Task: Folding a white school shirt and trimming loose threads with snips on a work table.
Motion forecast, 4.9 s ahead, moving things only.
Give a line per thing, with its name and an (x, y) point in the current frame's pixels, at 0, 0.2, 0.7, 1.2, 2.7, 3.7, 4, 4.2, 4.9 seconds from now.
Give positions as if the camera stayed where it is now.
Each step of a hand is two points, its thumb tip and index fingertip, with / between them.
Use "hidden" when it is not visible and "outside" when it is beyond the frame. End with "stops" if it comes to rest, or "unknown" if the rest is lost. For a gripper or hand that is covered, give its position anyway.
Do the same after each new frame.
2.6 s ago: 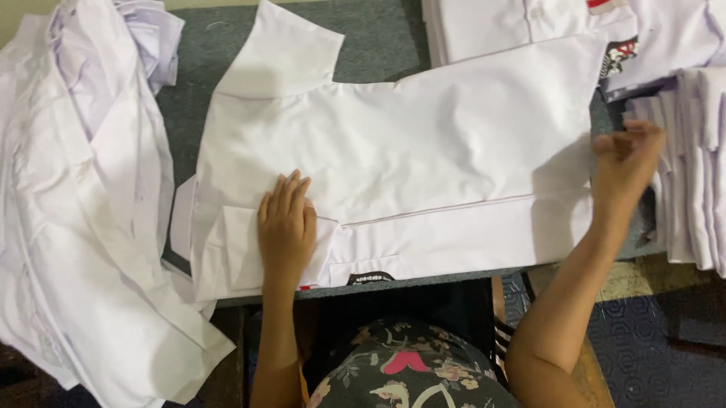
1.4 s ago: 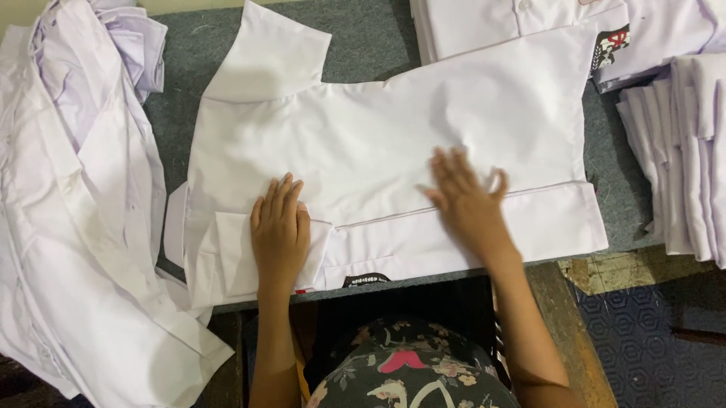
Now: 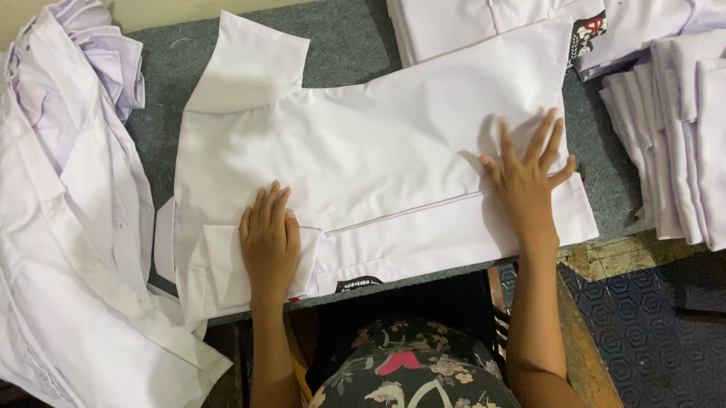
right hand: (480, 156)/(501, 122) (470, 157)/(482, 127) (487, 144)/(519, 110) (515, 116)/(600, 82) (557, 111)/(580, 95) (563, 104)/(583, 101) (593, 114)/(594, 107) (552, 103)/(583, 103) (611, 108)/(611, 104)

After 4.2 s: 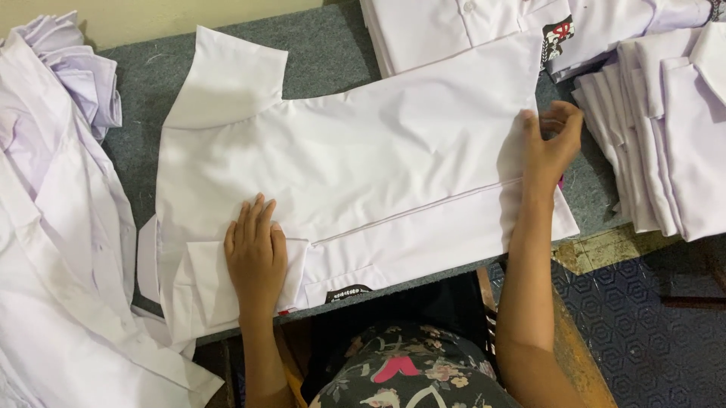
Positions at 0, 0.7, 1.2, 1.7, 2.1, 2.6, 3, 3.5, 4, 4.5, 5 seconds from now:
right hand: (526, 105)/(555, 104) (581, 108)/(580, 104) (454, 127)/(475, 120) (566, 106)/(575, 103) (534, 101)/(552, 94) (557, 100)/(555, 92) (499, 104)/(535, 92) (496, 114)/(543, 78) (568, 96)/(567, 91) (535, 117)/(549, 99) (554, 110)/(552, 98)

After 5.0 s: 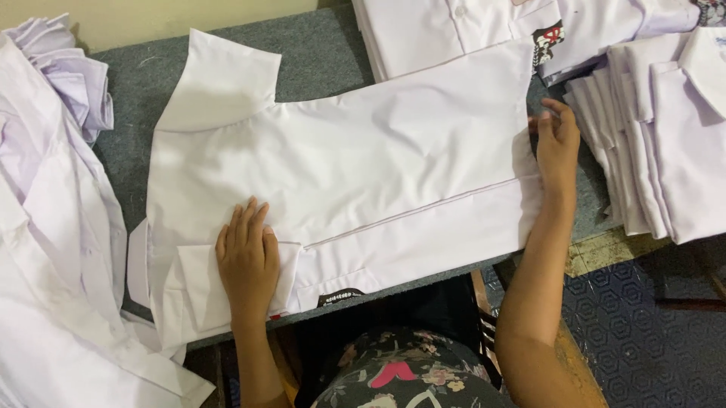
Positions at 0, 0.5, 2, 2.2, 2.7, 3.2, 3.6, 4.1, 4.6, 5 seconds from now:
right hand: (546, 113)/(544, 102) (580, 106)/(580, 92) (433, 206)/(431, 182) (446, 190)/(455, 163) (477, 173)/(499, 150) (490, 157)/(496, 159) (487, 152)/(510, 152) (488, 146)/(513, 132) (538, 143)/(550, 130) (565, 128)/(558, 118)

